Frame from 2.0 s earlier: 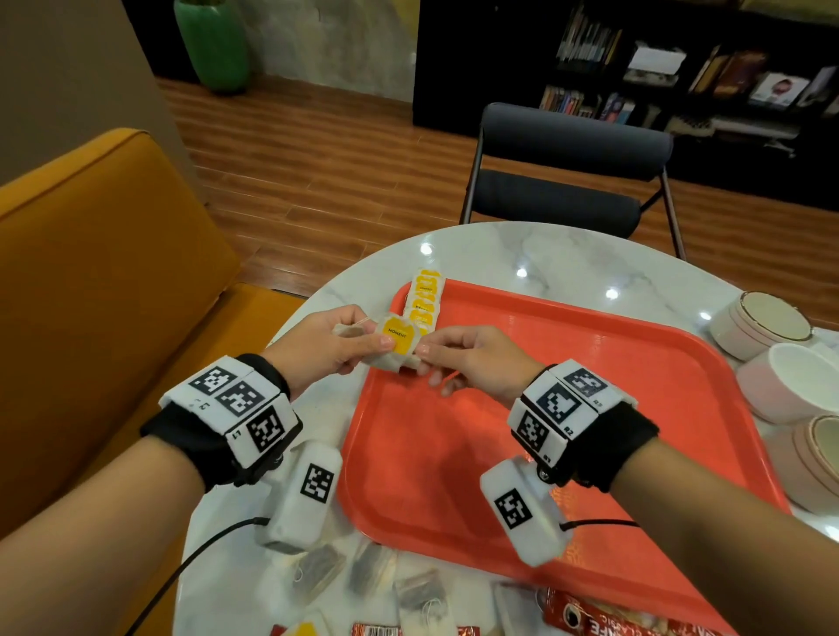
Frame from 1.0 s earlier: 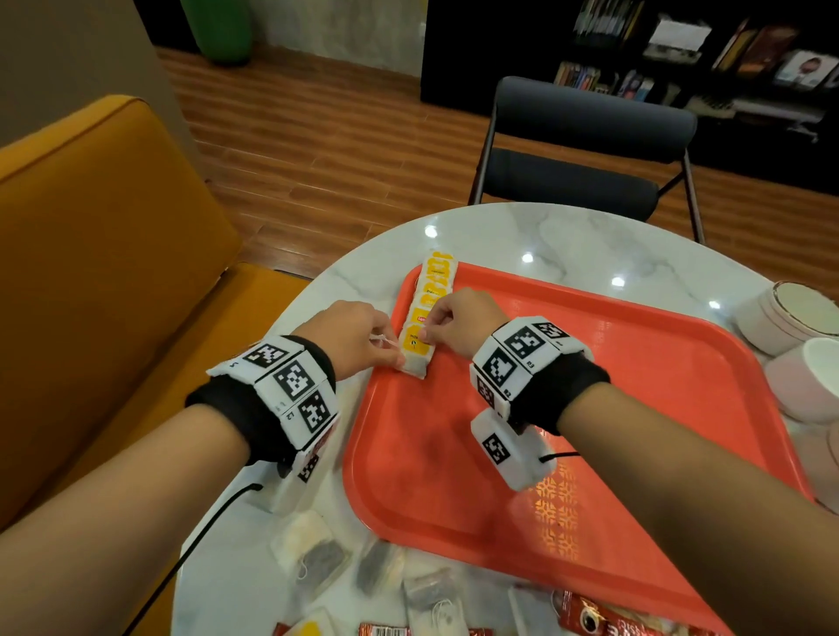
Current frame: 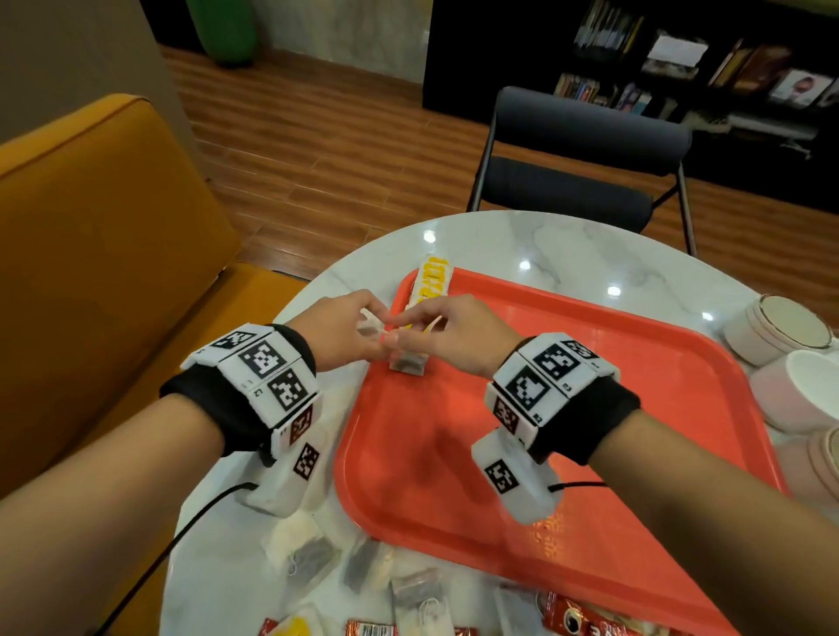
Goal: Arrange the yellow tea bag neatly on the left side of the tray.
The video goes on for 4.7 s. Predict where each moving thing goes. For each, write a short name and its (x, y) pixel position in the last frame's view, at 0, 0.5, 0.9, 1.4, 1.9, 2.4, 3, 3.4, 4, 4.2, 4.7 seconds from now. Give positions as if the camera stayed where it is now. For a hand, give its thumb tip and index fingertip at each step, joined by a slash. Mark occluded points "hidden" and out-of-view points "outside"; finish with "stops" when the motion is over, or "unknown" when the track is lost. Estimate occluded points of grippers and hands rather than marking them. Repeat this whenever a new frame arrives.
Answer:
white tea bag with yellow tag: (371, 324) (376, 336) (422, 368) (438, 361) (432, 367) (411, 385) (408, 364) stops
white tea bag with yellow tag: (370, 565) (370, 565) (370, 565) (370, 565) (370, 565) (370, 565) (370, 565) (370, 565) (370, 565) (370, 565) (392, 560)
left hand: (400, 350)/(392, 319) (406, 297)/(413, 331) (412, 349)/(422, 328) (425, 351)/(424, 349) (422, 349)/(417, 345) (413, 366)/(398, 362) (406, 373)/(384, 353) (419, 377)/(389, 364) (393, 399)/(370, 392) (375, 483)/(344, 481) (410, 571)/(353, 552)
right hand: (386, 330)/(389, 321) (413, 325)/(408, 326) (431, 326)/(418, 321) (441, 325)/(426, 331) (424, 371)/(411, 377) (415, 371)/(416, 358) (420, 337)/(414, 337) (420, 333)/(415, 335) (438, 417)/(434, 402) (430, 525)/(414, 517) (421, 635)/(402, 595)

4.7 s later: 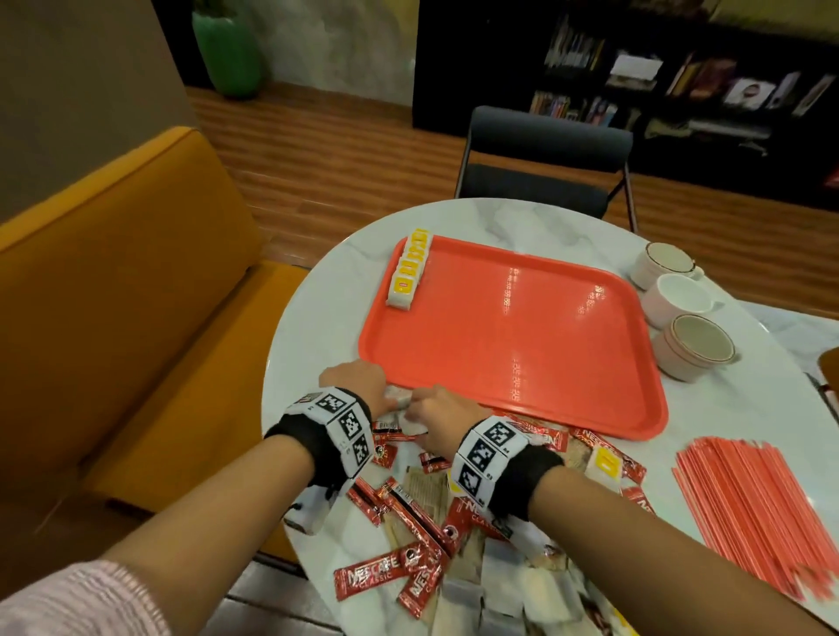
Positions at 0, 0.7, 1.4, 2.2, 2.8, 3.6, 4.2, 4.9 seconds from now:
white tea bag with yellow tag: hidden hidden (450, 417) (466, 390) (468, 399) (438, 359) (399, 318) (398, 300)
white tea bag with yellow tag: (397, 396) (412, 392) (430, 387) (424, 362) (426, 366) (405, 351) (380, 312) (377, 296)
left hand: (408, 397)/(373, 394) (391, 393)/(368, 395) (423, 390)/(425, 369) (464, 380)/(457, 395) (467, 389)/(459, 380) (438, 366)/(419, 373) (396, 318)/(384, 325) (402, 312)/(380, 305)
right hand: (416, 428)/(404, 415) (418, 430)/(410, 431) (458, 398)/(454, 397) (481, 402)/(486, 406) (477, 389)/(476, 392) (446, 346)/(449, 352) (408, 306)/(411, 311) (404, 288)/(407, 292)

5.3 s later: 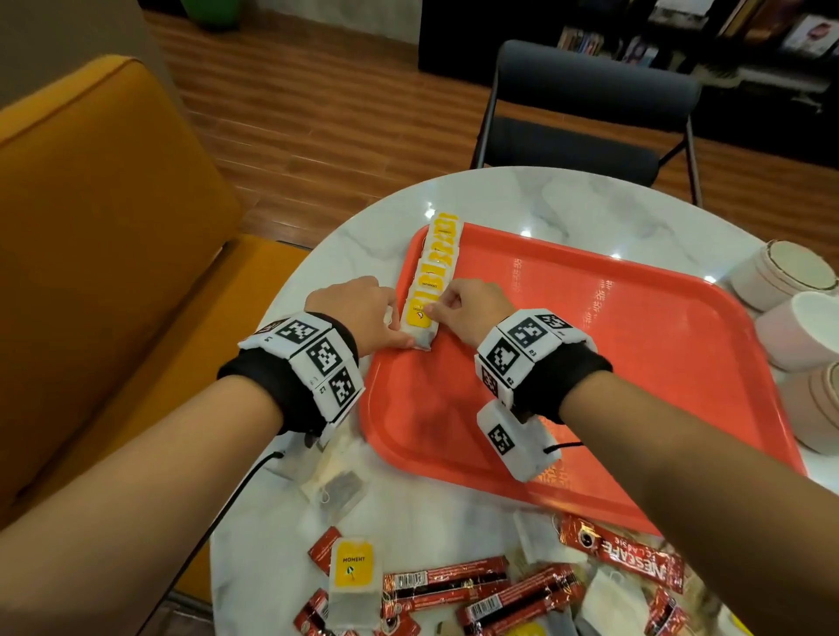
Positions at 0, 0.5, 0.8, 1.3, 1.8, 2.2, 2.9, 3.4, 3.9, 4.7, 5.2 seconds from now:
white tea bag with yellow tag: (419, 323) (420, 343) (420, 343) (420, 343) (420, 343) (420, 343) (420, 343) (420, 343) (420, 343) hidden hidden
white tea bag with yellow tag: (389, 316) (401, 313) (420, 316) (425, 322) (412, 330) (417, 341) (424, 339) (423, 338) (415, 371) (418, 341) (419, 331)
left hand: (422, 336)/(391, 324) (418, 331)/(418, 299) (433, 326)/(436, 306) (430, 310)/(429, 308) (405, 326)/(410, 318) (414, 336)/(415, 339) (421, 340)/(415, 335) (419, 335)/(402, 326) (427, 366)/(411, 348) (425, 350)/(398, 315) (425, 346)/(395, 314)
right hand: (424, 300)/(436, 307) (409, 325)/(394, 295) (421, 316)/(419, 306) (422, 314)/(426, 316) (423, 329)/(430, 304) (428, 334)/(432, 332) (439, 326)/(444, 333) (427, 344)/(437, 345) (421, 347)/(423, 344) (423, 316)/(426, 315) (421, 308)/(425, 302)

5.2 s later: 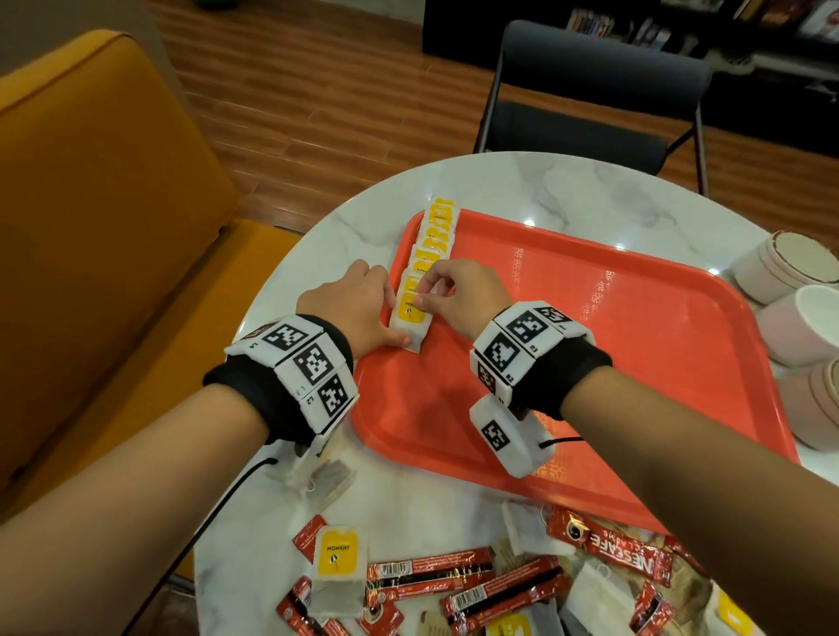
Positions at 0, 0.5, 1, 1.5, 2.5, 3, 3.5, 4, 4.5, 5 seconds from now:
white tea bag with yellow tag: (326, 483) (326, 483) (325, 499) (333, 502) (517, 595) outside outside outside outside outside
left hand: (417, 335)/(387, 301) (412, 330)/(382, 310) (346, 464)/(310, 428) (333, 488)/(321, 452) (504, 546)/(506, 474) (484, 534)/(488, 535) (484, 536)/(500, 498) (474, 529)/(486, 529) (488, 603)/(515, 613) (495, 563)/(487, 582)
right hand: (413, 295)/(418, 289) (430, 295)/(440, 275) (456, 463)/(452, 448) (444, 511)/(436, 499) (498, 525)/(492, 495) (495, 569)/(520, 568) (511, 558)/(542, 559) (522, 590)/(542, 613) (546, 530)/(562, 549) (499, 537)/(502, 563)

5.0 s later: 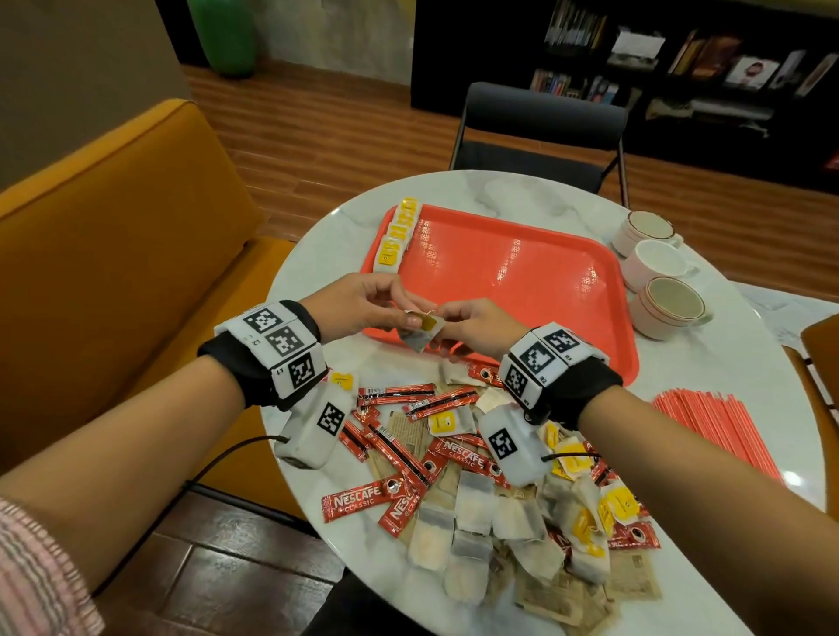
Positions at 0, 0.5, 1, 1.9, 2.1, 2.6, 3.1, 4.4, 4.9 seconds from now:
white tea bag with yellow tag: (421, 329) (401, 315) (386, 298) (383, 281) (383, 281) (384, 271) stops
white tea bag with yellow tag: (342, 384) (342, 384) (342, 384) (342, 384) (342, 384) (342, 384) (342, 384) (339, 399) (334, 400)
left hand: (415, 322)/(407, 314) (398, 306)/(390, 298) (383, 296)/(376, 285) (386, 279)/(380, 280) (384, 282)/(377, 283) (386, 278)/(369, 262) (390, 279)/(372, 269) (341, 388)/(339, 370) (341, 405)/(341, 376)
right hand: (423, 330)/(423, 335) (422, 289)/(417, 295) (397, 282)/(397, 286) (389, 272)/(388, 275) (389, 271)/(391, 270) (391, 261)/(395, 261) (391, 256)/(401, 261) (356, 386)/(356, 383) (342, 410)/(349, 374)

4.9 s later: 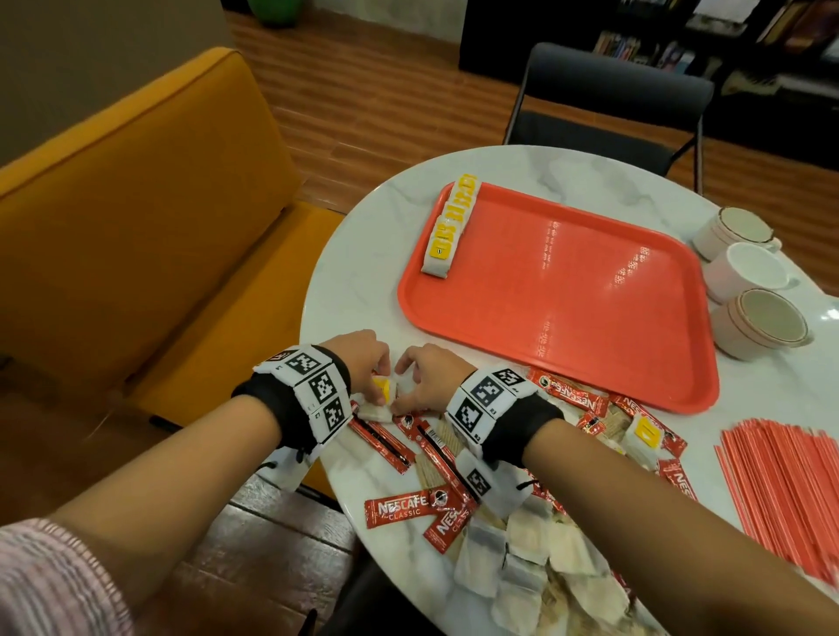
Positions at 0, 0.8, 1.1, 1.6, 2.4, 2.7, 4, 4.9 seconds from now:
white tea bag with yellow tag: (380, 396) (426, 357) (456, 339) (448, 295) (439, 284) (439, 290) (435, 263) (437, 261)
left hand: (386, 401)/(385, 368) (418, 352)/(417, 344) (439, 337)/(438, 325) (433, 287)/(428, 278) (433, 283)/(431, 273) (423, 268)/(436, 270) (442, 270)/(422, 253) (442, 263)/(423, 245)
right hand: (388, 408)/(395, 368) (449, 337)/(446, 346) (451, 308)/(443, 322) (448, 284)/(438, 293) (438, 281)/(445, 245) (440, 285)/(442, 258) (444, 260)/(450, 257) (472, 271)/(483, 269)

